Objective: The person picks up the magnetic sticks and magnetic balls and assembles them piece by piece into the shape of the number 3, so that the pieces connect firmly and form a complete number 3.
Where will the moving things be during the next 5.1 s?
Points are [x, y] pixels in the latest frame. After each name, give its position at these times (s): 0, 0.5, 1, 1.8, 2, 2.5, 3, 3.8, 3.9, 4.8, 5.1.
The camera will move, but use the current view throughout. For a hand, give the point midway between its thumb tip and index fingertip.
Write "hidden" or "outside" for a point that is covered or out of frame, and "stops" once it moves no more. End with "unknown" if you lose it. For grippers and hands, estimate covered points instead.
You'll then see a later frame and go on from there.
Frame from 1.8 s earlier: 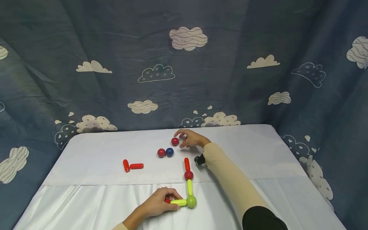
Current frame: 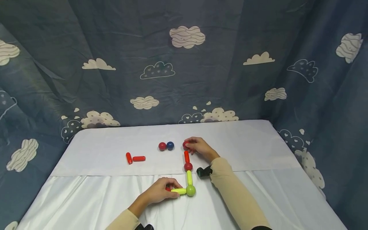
right hand: [190, 143] [190, 143] [190, 145] [189, 146] [189, 146] [190, 146] [194, 152] stops

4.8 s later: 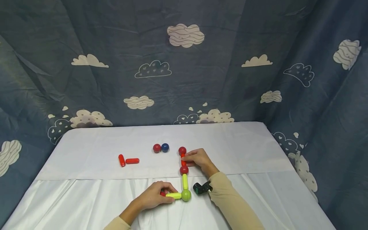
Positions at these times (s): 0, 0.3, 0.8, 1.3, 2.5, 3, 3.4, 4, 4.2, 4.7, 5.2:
red magnetic stick: [132, 161] [132, 161] [132, 161] [133, 161] [150, 158] [166, 154] [169, 153] [171, 151] stops
left hand: [182, 195] [181, 194] [163, 172] [144, 159] [159, 158] [174, 155] [175, 153] [178, 152] [179, 152] [178, 152] [169, 149]

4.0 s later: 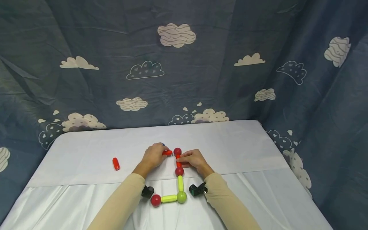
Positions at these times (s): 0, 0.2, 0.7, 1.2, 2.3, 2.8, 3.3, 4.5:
left hand: [173, 153] [174, 153] [173, 153] [163, 150] [158, 149] [156, 153] [157, 157] [164, 155]

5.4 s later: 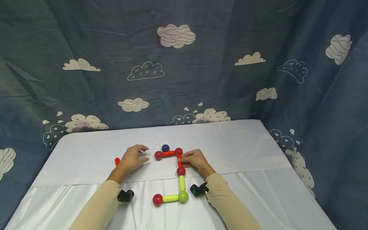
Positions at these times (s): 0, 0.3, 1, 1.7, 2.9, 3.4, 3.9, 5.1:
red magnetic stick: [117, 162] [117, 162] [118, 164] [120, 166] [142, 167] [153, 168] [161, 169] [170, 172]
left hand: [154, 154] [142, 151] [125, 164] [127, 166] [151, 167] [161, 169] [169, 170] [177, 173]

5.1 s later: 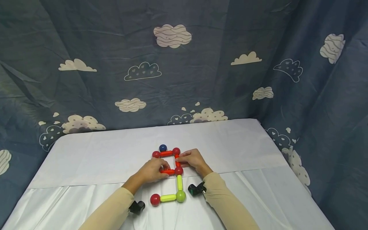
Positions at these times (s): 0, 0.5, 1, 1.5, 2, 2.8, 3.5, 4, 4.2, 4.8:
blue magnetic ball: [163, 148] [163, 148] [163, 148] [163, 148] [163, 147] [158, 146] [148, 157] [146, 165] [146, 166] [151, 171]
left hand: [175, 173] [174, 169] [169, 149] [172, 146] [172, 147] [167, 145] [158, 156] [155, 162] [155, 161] [160, 169]

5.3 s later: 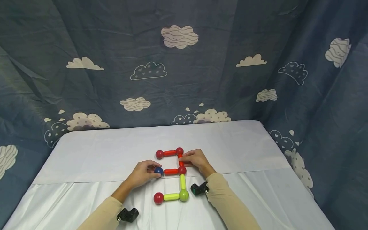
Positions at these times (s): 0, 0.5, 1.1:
left hand: [167, 170] [167, 168] [165, 157]

